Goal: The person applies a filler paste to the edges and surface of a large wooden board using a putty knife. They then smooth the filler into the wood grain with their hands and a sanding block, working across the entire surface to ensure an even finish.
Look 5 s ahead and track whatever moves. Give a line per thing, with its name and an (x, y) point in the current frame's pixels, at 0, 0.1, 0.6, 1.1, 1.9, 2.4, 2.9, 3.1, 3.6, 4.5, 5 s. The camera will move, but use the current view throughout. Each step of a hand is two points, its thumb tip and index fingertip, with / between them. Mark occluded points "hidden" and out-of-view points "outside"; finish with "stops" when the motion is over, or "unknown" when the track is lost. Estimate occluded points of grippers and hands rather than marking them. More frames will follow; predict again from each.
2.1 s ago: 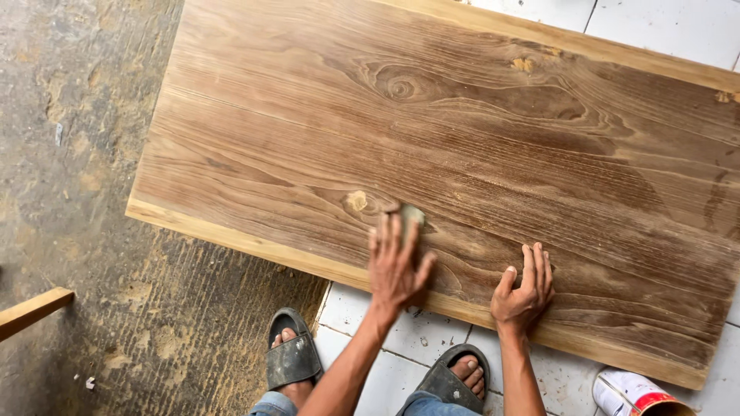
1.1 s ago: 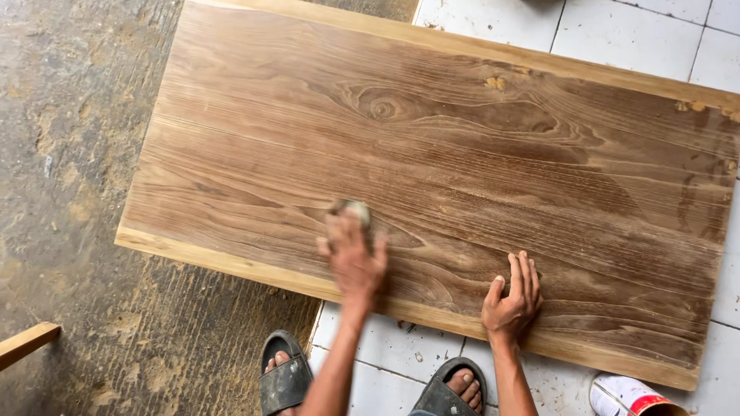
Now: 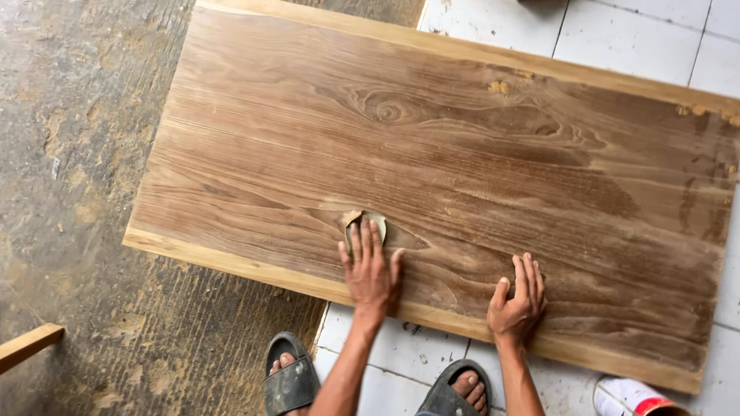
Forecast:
small folded piece of sandpaper: (367, 228) (348, 215) (339, 212) (391, 236) (358, 226) (362, 227) (354, 230) (363, 249) (336, 229) (352, 229) (365, 238)
left hand: (400, 245)/(366, 217) (378, 227)/(346, 203) (371, 225)/(336, 203) (419, 253)/(388, 222) (385, 235)/(356, 211) (393, 244)/(369, 225) (390, 244)/(360, 217) (395, 246)/(360, 219) (372, 233)/(339, 212) (386, 231)/(342, 217) (392, 243)/(352, 223)

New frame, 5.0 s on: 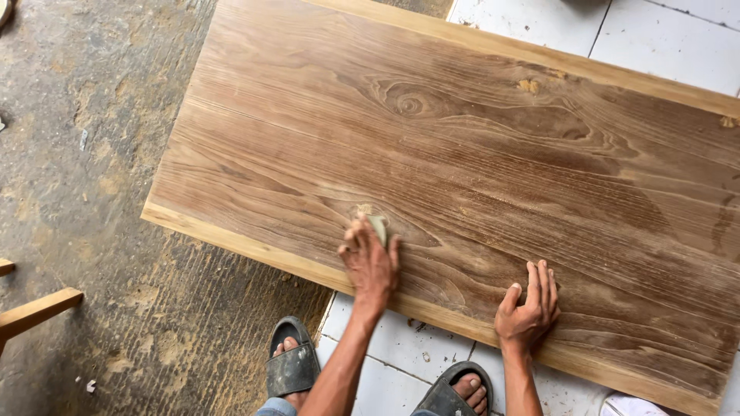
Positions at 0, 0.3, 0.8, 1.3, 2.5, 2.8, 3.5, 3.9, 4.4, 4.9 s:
small folded piece of sandpaper: (373, 230) (372, 232) (383, 239) (359, 224) (383, 225) (380, 223) (375, 222) (361, 214) (381, 230) (421, 253)
left hand: (401, 237)/(362, 215) (394, 241)/(364, 220) (402, 248)/(370, 225) (380, 231)/(353, 214) (408, 239)/(378, 212) (408, 239)/(373, 211) (403, 235)/(368, 206) (396, 228)/(363, 201) (411, 236)/(376, 207) (431, 261)/(413, 227)

